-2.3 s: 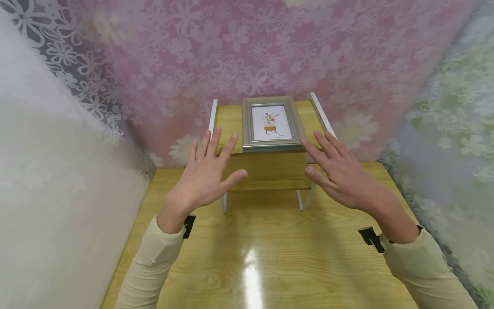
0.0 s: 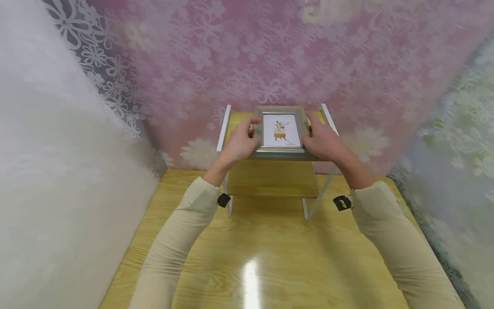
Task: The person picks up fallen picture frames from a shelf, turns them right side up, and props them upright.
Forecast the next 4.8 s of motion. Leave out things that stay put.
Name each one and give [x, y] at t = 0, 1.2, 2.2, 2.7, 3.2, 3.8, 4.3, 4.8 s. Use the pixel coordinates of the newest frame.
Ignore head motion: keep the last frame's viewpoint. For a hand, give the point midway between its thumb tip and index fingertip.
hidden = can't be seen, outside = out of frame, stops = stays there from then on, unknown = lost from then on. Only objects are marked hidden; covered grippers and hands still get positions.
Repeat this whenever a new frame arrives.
silver picture frame with plant print: [280, 130] [281, 117] [283, 117] [285, 118] [287, 117] [298, 113] [305, 111] [308, 111]
left hand: [264, 130] [261, 126] [260, 136] [257, 136] [257, 133] [279, 139] stops
right hand: [309, 122] [315, 118] [316, 123] [319, 125] [319, 126] [323, 125] stops

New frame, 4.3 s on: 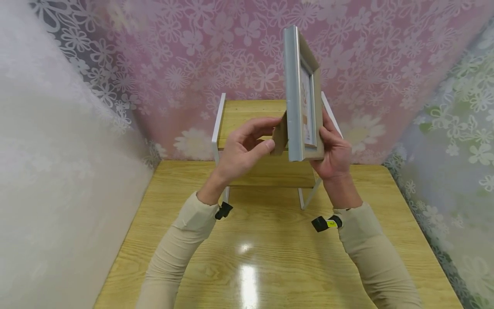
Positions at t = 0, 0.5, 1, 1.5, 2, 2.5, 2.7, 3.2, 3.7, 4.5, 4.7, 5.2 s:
silver picture frame with plant print: [304, 100] [308, 100] [310, 100] [307, 100] [304, 100] [301, 101] [297, 102] [295, 99] [295, 96] [285, 93] stops
left hand: [280, 132] [276, 132] [265, 126] [263, 125] [259, 127] [255, 122] [263, 124] [267, 122] [262, 121] [254, 118] stops
right hand: [324, 114] [326, 115] [326, 116] [325, 116] [324, 116] [324, 116] [324, 115] [328, 111] [330, 105] [322, 97] [321, 99] [318, 100]

